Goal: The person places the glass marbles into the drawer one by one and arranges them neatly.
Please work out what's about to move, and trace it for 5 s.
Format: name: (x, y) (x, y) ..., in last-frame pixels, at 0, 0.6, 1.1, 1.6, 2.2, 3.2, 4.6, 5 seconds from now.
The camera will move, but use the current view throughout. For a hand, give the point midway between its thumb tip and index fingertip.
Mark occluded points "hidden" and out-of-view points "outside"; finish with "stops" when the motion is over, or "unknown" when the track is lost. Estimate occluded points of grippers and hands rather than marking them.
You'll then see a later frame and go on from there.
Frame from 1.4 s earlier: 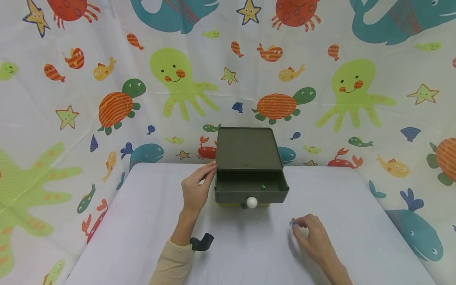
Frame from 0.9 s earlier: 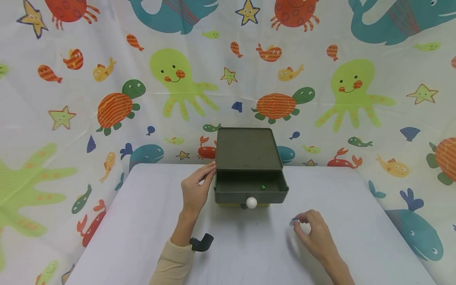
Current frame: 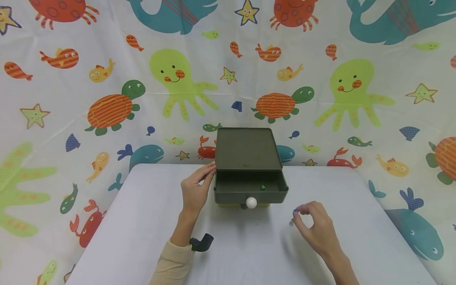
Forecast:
blue glass marble: (296, 211) (294, 201) (282, 189) (267, 181) (262, 179) (254, 184) stops
right hand: (294, 214) (291, 205) (279, 193) (265, 185) (259, 183) (275, 185) (296, 203) (298, 212)

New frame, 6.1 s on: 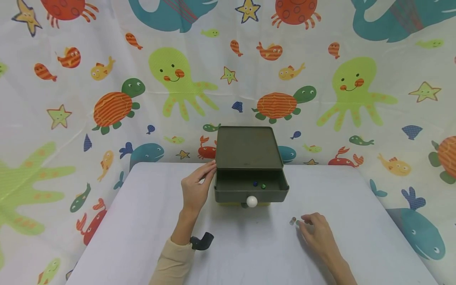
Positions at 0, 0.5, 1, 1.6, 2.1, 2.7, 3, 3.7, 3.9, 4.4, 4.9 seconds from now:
clear greenish glass marble: (298, 222) (298, 221) (298, 222) (297, 221) (300, 219) (301, 216) (301, 215) (302, 209) (302, 208) (302, 204) (303, 199)
right hand: (299, 223) (295, 223) (294, 223) (295, 224) (297, 222) (298, 220) (299, 218) (299, 212) (299, 211) (300, 208) (300, 203)

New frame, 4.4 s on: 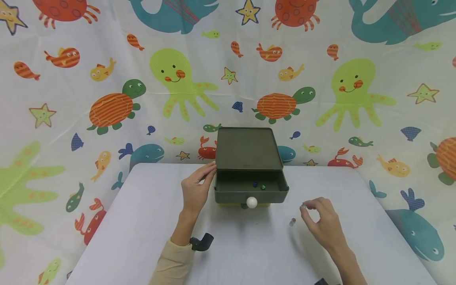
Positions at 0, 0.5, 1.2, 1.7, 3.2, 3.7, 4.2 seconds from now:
clear greenish glass marble: (303, 205) (303, 200) (298, 190) (285, 180) hidden hidden hidden
right hand: (301, 209) (300, 204) (294, 195) (281, 184) (265, 179) (277, 177) (287, 177)

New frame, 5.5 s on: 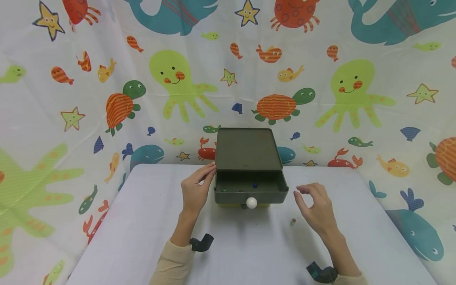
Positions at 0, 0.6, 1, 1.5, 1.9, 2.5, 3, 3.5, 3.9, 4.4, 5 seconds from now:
right hand: (293, 193) (292, 199) (292, 204) (291, 207) (292, 211) (293, 218) stops

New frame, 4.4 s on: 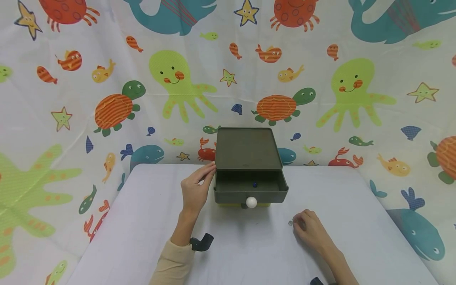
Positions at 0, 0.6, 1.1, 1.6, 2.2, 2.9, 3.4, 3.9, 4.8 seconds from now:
reddish amber glass marble: (295, 220) (297, 220) (298, 217) (298, 213) (298, 211) (299, 207) (299, 204) (299, 201) (291, 190)
right hand: (292, 223) (294, 223) (296, 220) (296, 217) (295, 214) (296, 210) (297, 208) (297, 204) (287, 192)

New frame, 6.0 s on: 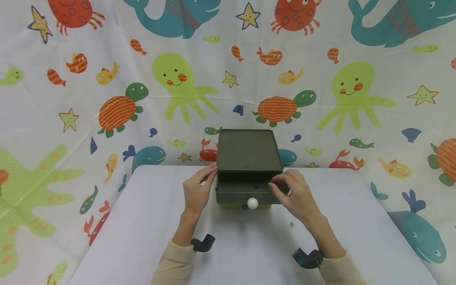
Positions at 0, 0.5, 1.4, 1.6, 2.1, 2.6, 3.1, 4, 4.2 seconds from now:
reddish amber glass marble: (271, 181) (269, 181) (259, 185) stops
right hand: (269, 186) (267, 185) (274, 184) (278, 183) (289, 182) (294, 184) (296, 191) (293, 205) (293, 207)

